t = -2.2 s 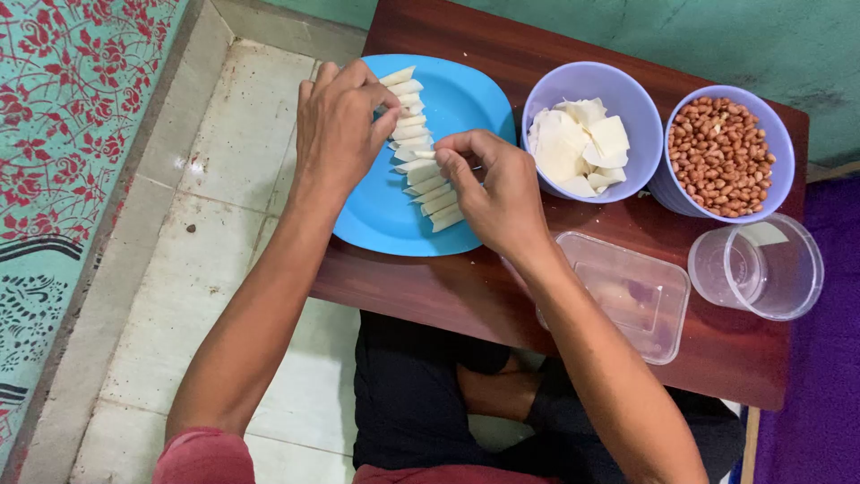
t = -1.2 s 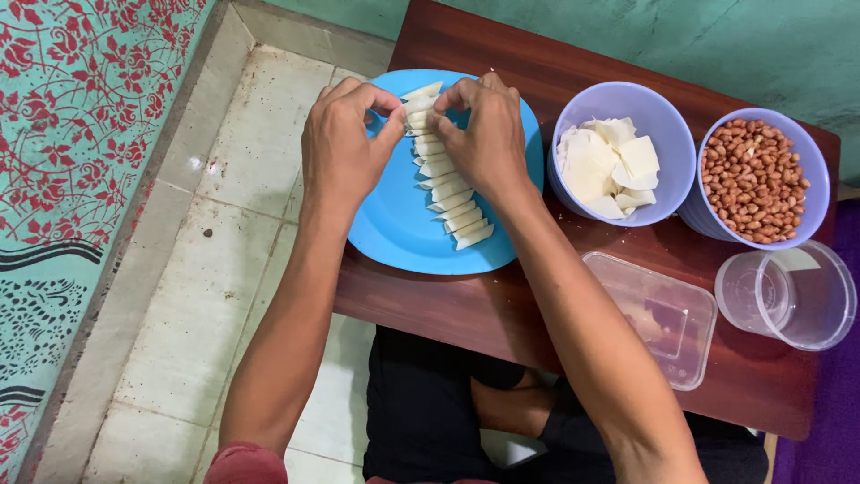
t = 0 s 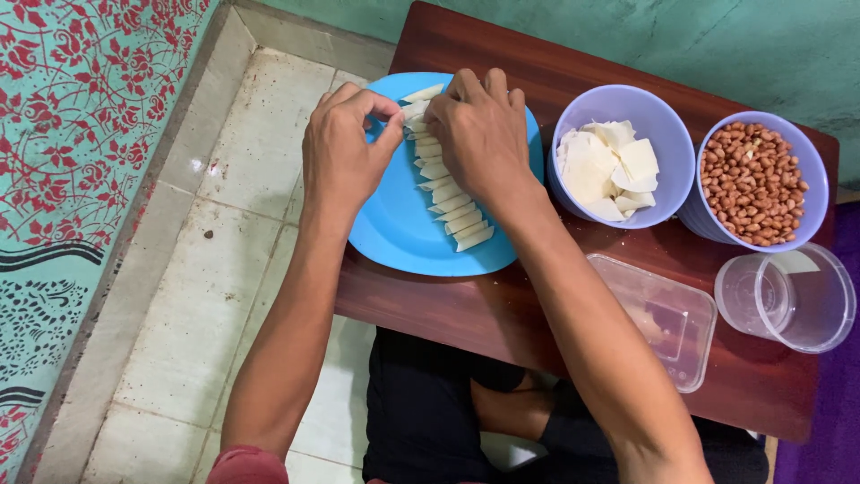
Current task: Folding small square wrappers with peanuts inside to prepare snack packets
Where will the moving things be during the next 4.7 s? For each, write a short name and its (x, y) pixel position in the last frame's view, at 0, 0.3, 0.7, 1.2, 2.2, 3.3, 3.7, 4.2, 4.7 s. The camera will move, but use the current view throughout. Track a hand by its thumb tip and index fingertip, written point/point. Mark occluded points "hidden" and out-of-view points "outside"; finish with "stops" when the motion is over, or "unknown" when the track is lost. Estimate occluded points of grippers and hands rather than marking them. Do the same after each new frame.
small white rolled wrapper: (417, 109) (417, 108) (418, 104) (480, 191) (650, 330) (653, 330) (651, 330) (649, 324) (647, 325)
left hand: (396, 117)/(393, 121) (397, 116)/(394, 120) (395, 113)/(390, 116) (468, 201)/(463, 200) (660, 321)/(669, 319) (654, 350)/(653, 346) (651, 350)/(649, 346) (649, 345)/(645, 340) (650, 345)/(645, 340)
right hand: (437, 114)/(437, 121) (435, 113)/(438, 122) (443, 114)/(440, 113) (529, 182)/(513, 155) (665, 350)/(661, 344) (687, 358)/(684, 353) (676, 349)/(674, 343) (662, 352)/(658, 347) (664, 347)/(667, 342)

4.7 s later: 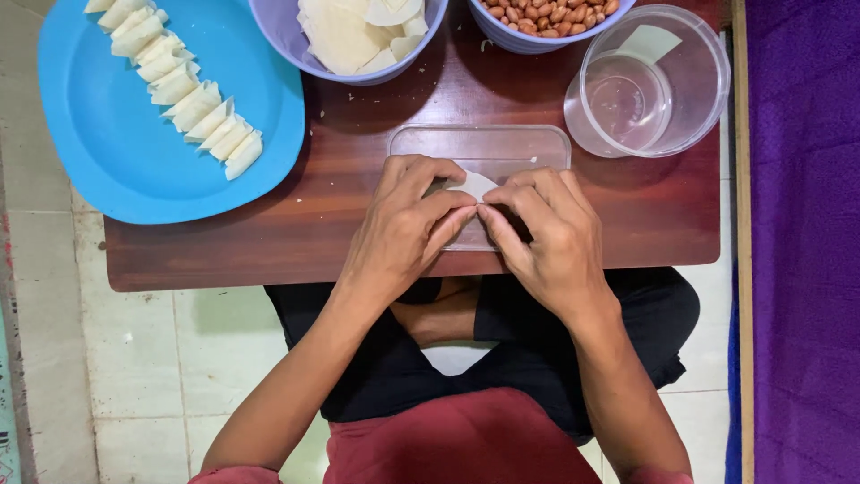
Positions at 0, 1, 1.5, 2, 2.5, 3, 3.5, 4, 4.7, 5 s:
small white rolled wrapper: (474, 187) (456, 181) (453, 178) (450, 176) (451, 176) (448, 173) (446, 173) (435, 183) (493, 167) (490, 155)
left hand: (472, 209)/(469, 205) (463, 203)/(459, 199) (463, 204)/(457, 197) (459, 198)/(455, 196) (456, 196)/(450, 191) (452, 191)/(446, 189) (447, 187)/(441, 184) (408, 167)/(410, 143) (485, 176)/(494, 159) (488, 163)/(488, 152)
right hand: (485, 206)/(486, 199) (479, 204)/(479, 201) (479, 195)/(483, 197) (476, 192)/(481, 187) (474, 190)/(473, 191) (474, 184)/(471, 189) (469, 178)/(463, 181) (453, 174)/(452, 175) (496, 163)/(479, 179) (507, 161)/(492, 145)

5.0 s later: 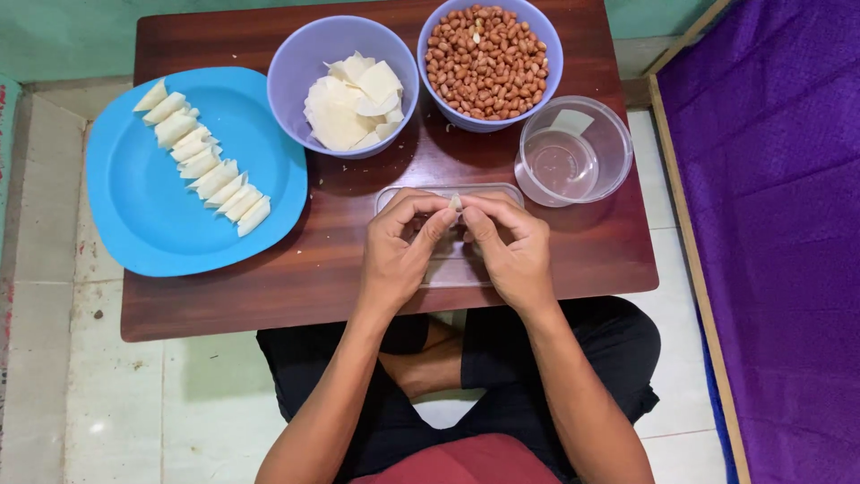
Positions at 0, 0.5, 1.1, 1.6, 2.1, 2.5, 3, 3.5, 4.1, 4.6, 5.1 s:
small white rolled wrapper: (456, 204) (447, 204) (454, 233) (452, 225) (445, 220) (403, 242) (236, 222) (245, 211) (251, 225) stops
small white rolled wrapper: (179, 130) (179, 130) (179, 130) (179, 130) (179, 130) (179, 130) (179, 130) (179, 130) (179, 130) (153, 131) (132, 212)
left hand: (454, 210)/(454, 202) (448, 210)/(442, 204) (465, 244)/(446, 207) (462, 235)/(459, 224) (454, 225)/(453, 212) (392, 251)/(393, 240) (227, 234)/(228, 231) (233, 231)/(236, 235) (160, 150)/(136, 127) (155, 144)/(146, 140) (119, 224)/(117, 225)
right hand: (469, 208)/(457, 197) (458, 221)/(451, 210) (459, 234)/(452, 231) (457, 232)/(460, 219) (464, 230)/(465, 222) (408, 244)/(406, 237) (233, 221)/(223, 225) (259, 211)/(255, 227) (212, 175)/(185, 168) (203, 166)/(182, 163) (188, 170)/(168, 164)

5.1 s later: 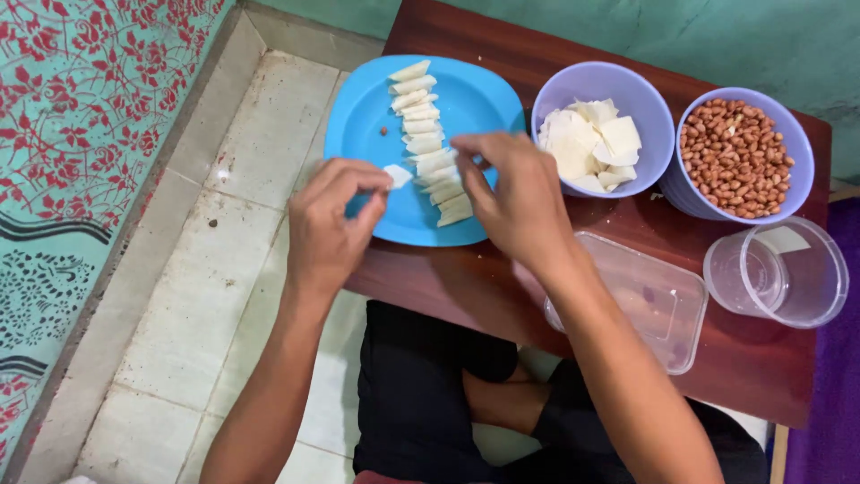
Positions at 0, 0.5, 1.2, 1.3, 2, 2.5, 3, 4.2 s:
small white rolled wrapper: (396, 176) (331, 170) (503, 257) (552, 284) (651, 302) (644, 308) (643, 310) (637, 319)
left hand: (386, 184)/(393, 186) (310, 174)/(326, 169) (485, 265)/(498, 261) (544, 295)/(558, 291) (658, 293)/(663, 303) (662, 302)/(644, 314) (658, 298)/(645, 311) (645, 307)/(637, 303)
right hand: (463, 159)/(450, 148) (380, 130)/(377, 141) (539, 241)/(509, 243) (558, 283)/(547, 288) (674, 299)/(658, 306) (665, 300)/(655, 303) (664, 304)/(654, 311) (653, 309)/(649, 308)

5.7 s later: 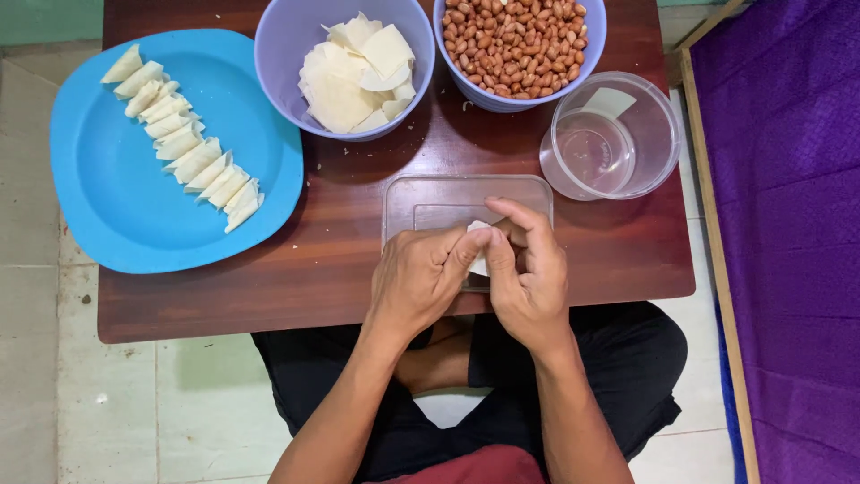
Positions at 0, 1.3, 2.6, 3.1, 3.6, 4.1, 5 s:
small white rolled wrapper: (478, 246) hidden (461, 227) (460, 223) stops
left hand: (478, 231)/(450, 276) (483, 250)/(486, 224) (464, 255)/(464, 253) (462, 250)/(458, 250) (457, 245)/(456, 246) (452, 243)/(454, 242) (451, 236)/(444, 240)
right hand: (496, 228)/(490, 198) (538, 192)/(498, 167) (481, 247)/(476, 245) (470, 253)/(465, 244) (465, 245)/(465, 241) (464, 256)/(457, 250) (463, 238)/(462, 234)

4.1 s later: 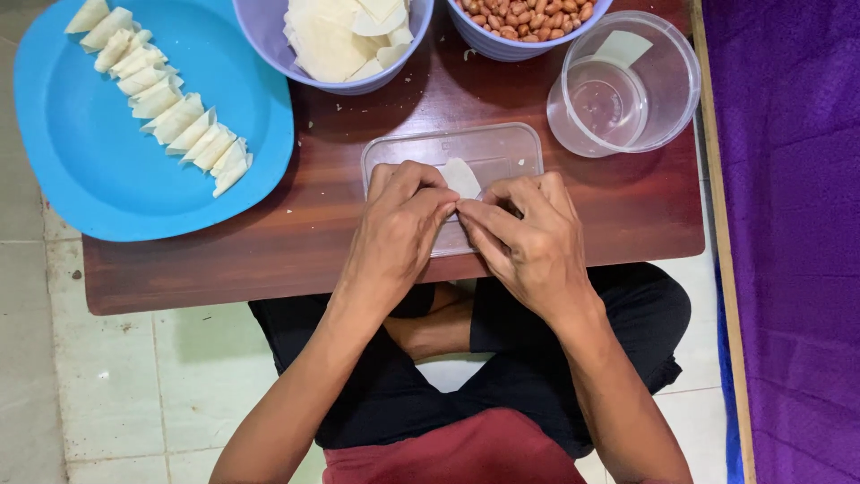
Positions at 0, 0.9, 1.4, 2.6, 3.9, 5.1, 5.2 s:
small white rolled wrapper: (458, 180) (458, 176) (461, 173) (457, 169) (445, 177) (443, 197) (442, 192)
left hand: (454, 202)/(455, 202) (453, 196)/(445, 201) (454, 194)/(450, 190) (455, 181)/(449, 179) (444, 185)/(439, 179) (458, 208)/(451, 195) (455, 202)/(445, 191)
right hand: (467, 216)/(459, 210) (466, 198)/(464, 193) (463, 196)/(462, 192) (464, 181)/(464, 181) (461, 177)/(449, 182) (448, 204)/(449, 208) (451, 194)/(455, 194)

